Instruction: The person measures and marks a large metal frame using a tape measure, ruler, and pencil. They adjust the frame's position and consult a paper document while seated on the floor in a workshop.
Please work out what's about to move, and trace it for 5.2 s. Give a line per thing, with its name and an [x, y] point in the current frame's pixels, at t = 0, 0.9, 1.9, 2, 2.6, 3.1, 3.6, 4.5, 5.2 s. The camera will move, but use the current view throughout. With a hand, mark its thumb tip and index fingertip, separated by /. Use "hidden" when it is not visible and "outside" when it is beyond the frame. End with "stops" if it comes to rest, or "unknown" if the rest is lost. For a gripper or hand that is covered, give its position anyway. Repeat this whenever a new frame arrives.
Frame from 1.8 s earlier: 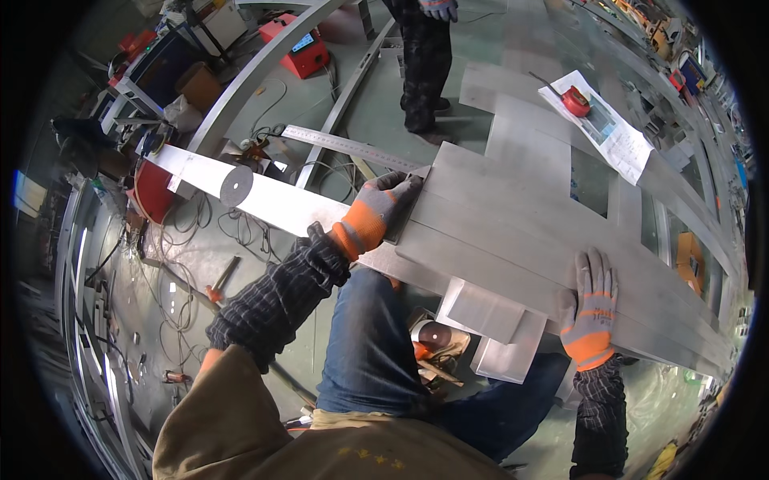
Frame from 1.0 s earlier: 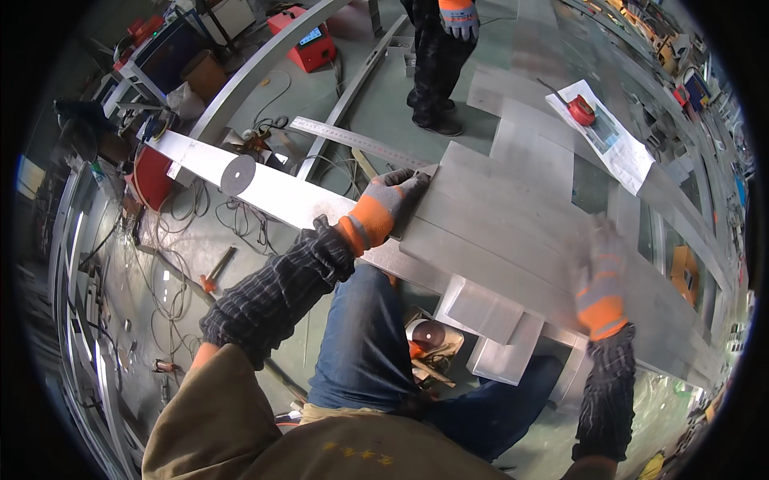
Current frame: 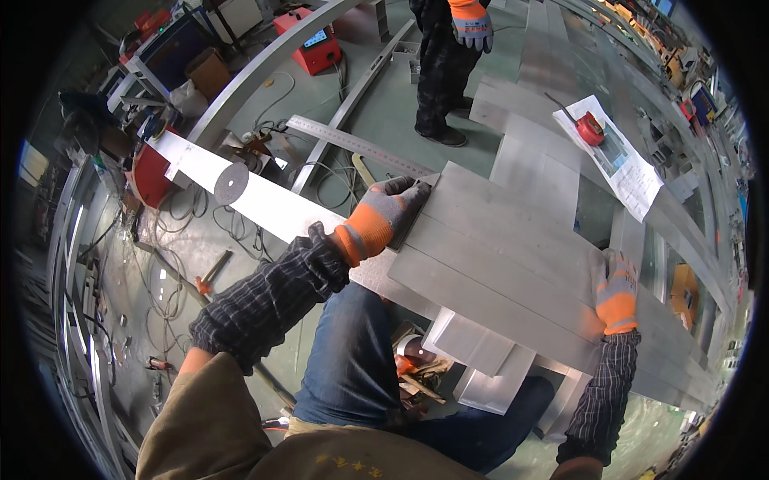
steel try square ruler: [380, 155] [382, 156] [382, 155] [381, 155] [381, 162] [306, 199] [318, 194] [315, 203] [316, 193]
bundle of long aluminium tubes: [562, 280] [556, 282] [562, 287] [562, 288] [596, 297] stops
left hand: [426, 185]/[423, 190] [424, 186]/[421, 191] [427, 185]/[425, 189] [431, 185]/[428, 190] [423, 196]/[427, 197] [334, 219]/[341, 217] [348, 230]/[351, 231] [354, 248]/[349, 241] [348, 232]/[348, 222]
right hand: [600, 271]/[615, 254] [593, 263]/[604, 253] [614, 292]/[629, 270] [615, 296]/[631, 275] [614, 297]/[630, 271] [591, 318]/[617, 300] [592, 316]/[617, 299] [595, 321]/[617, 304] [591, 314]/[613, 297]

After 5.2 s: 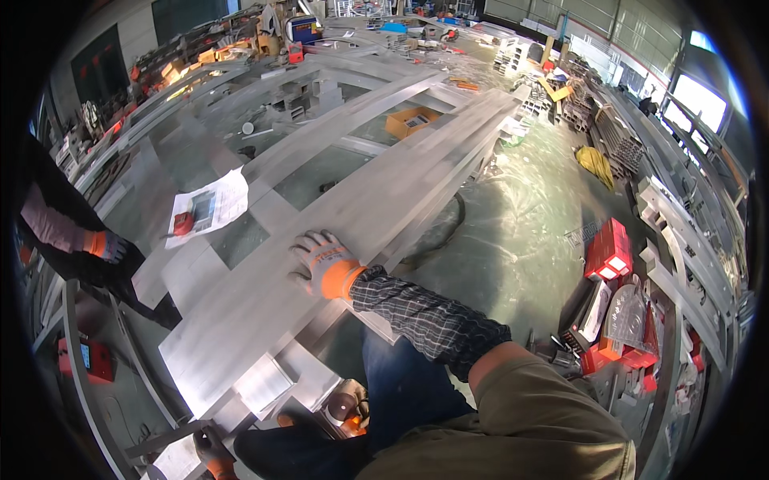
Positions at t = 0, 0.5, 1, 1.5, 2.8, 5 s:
steel try square ruler: [177, 434] [170, 433] [195, 436] [219, 465] [134, 354] [157, 252]
red tape measure: [183, 223] [183, 223] [183, 223] [183, 223] [183, 223] [325, 247]
left hand: [210, 429]/[206, 426] [201, 423]/[199, 419] [232, 436]/[230, 430] [259, 443]/[254, 445] [195, 395]/[186, 381] [353, 282]/[326, 278]
right hand: [296, 276]/[297, 247] [291, 277]/[293, 250] [297, 278]/[298, 244] [314, 259]/[306, 238] [333, 250]/[319, 232] [351, 281]/[329, 256]

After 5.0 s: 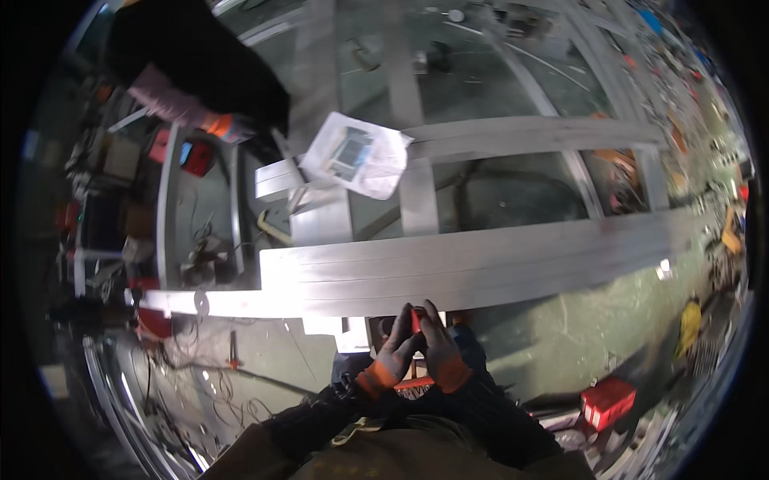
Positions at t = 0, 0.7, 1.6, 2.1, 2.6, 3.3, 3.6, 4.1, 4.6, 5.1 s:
red tape measure: [417, 319] [465, 270] [449, 249] [447, 250] [449, 250] [417, 246] [403, 248] [357, 267] [402, 264] [399, 266]
printed paper drawing: [357, 155] [360, 155] [342, 143] [344, 150] stops
left hand: [418, 339]/[411, 309] [347, 198]/[348, 170] [375, 196]/[358, 172] [364, 209]/[356, 189] [366, 210]/[362, 194] [380, 220]/[370, 200] [370, 204]/[362, 198] [362, 270]/[362, 263] [382, 171]/[374, 165] [382, 176]/[374, 151]
right hand: [418, 339]/[420, 309] [479, 259]/[475, 249] [457, 257]/[465, 241] [455, 258]/[462, 241] [457, 258]/[464, 242] [425, 262]/[435, 234] [415, 264]/[424, 233] [368, 292]/[369, 252] [414, 278]/[415, 261] [409, 281]/[409, 261]

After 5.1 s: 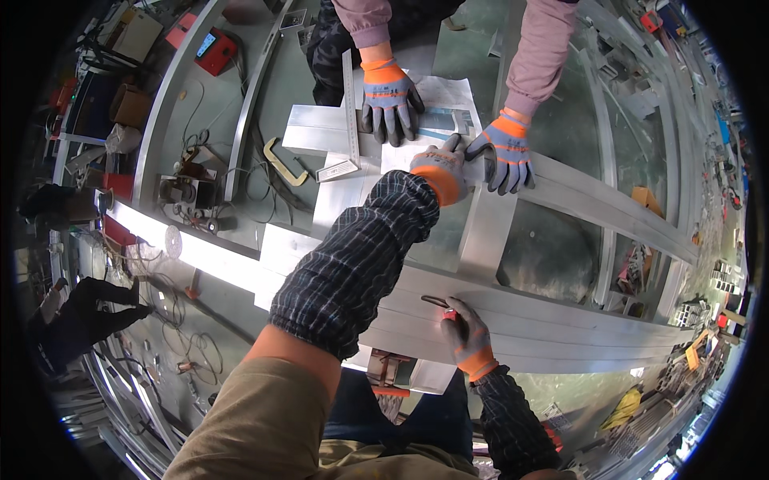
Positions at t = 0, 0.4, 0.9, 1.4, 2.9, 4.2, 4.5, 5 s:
red tape measure: [451, 318] [446, 324] [400, 350] [493, 340] [464, 316] [474, 317] [478, 314] [486, 312]
left hand: [459, 182]/[459, 142] [440, 311]/[434, 293] [386, 353]/[388, 342] [253, 267]/[258, 265] [238, 238]/[236, 229] [247, 239]/[249, 235] [254, 242]/[255, 235] [256, 253]/[258, 242]
right hand: [445, 323]/[451, 299] [438, 339]/[463, 296] [383, 367]/[398, 317] [491, 339]/[486, 330] [453, 319]/[459, 306] [460, 321]/[464, 307] [471, 315]/[472, 302] [488, 312]/[487, 304]

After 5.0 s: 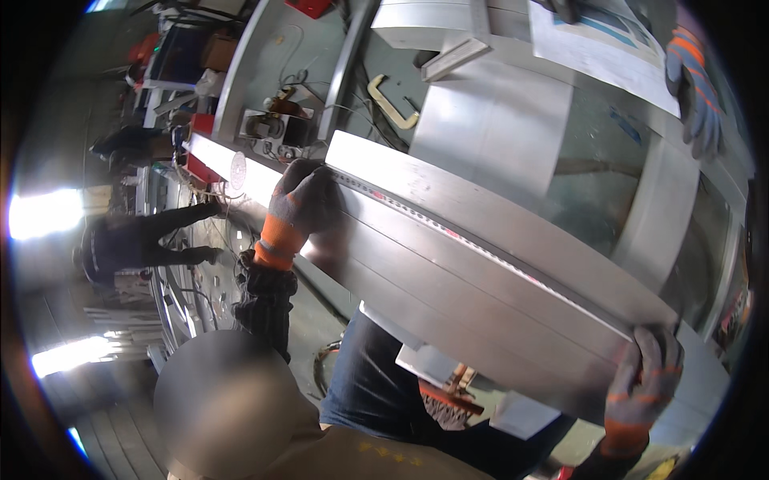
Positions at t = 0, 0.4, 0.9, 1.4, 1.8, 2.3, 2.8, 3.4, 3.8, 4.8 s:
red tape measure: [643, 348] [640, 352] [639, 345] [676, 355] [710, 354] [702, 385] [687, 411] stops
left hand: [325, 188]/[329, 172] [323, 180]/[325, 171] [338, 161]/[338, 156] [332, 131]/[331, 119] [454, 121]/[440, 93] [538, 321]/[558, 274] [530, 327]/[548, 298] [421, 402]/[438, 395] [414, 394]/[432, 391] [447, 368]/[457, 358]
right hand: [642, 347]/[645, 333] [639, 339]/[643, 329] [639, 337]/[647, 322] [676, 347]/[683, 331] [705, 356]/[719, 344] [700, 374]/[721, 361] [575, 445]/[579, 446] [512, 332]/[516, 325] [481, 331]/[495, 328] [491, 329]/[492, 320]

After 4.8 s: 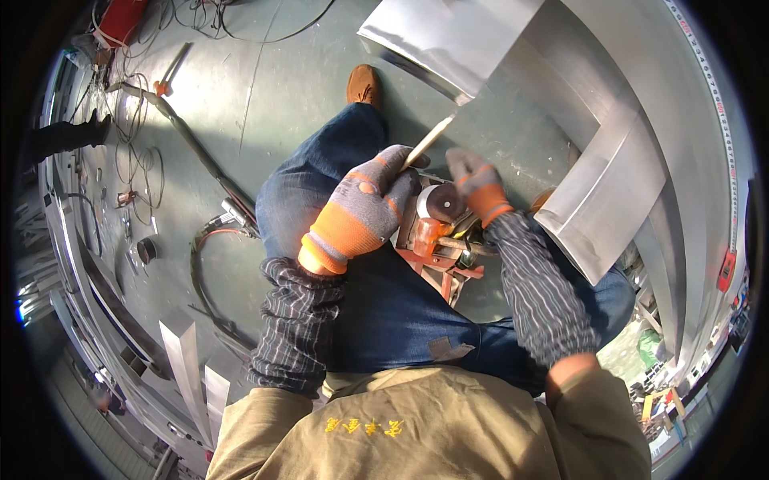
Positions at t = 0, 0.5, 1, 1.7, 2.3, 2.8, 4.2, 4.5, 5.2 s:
pale pencil: [428, 142] [436, 155] [436, 155] [436, 156] [427, 159] hidden hidden hidden [495, 260]
left hand: [408, 177]/[424, 162] [410, 185]/[423, 168] [412, 184]/[424, 168] [412, 186]/[422, 169] [405, 188]/[411, 170] [450, 232]/[447, 223] [442, 208]/[427, 189] [433, 209]/[430, 195] [464, 303]/[470, 271]
right hand: [452, 159]/[450, 153] [429, 224]/[436, 204] [431, 211]/[431, 200] [439, 201]/[451, 202] [431, 209]/[443, 213] [439, 212]/[436, 207] [450, 209]/[453, 198] [457, 218]/[459, 207] [481, 274]/[478, 257]

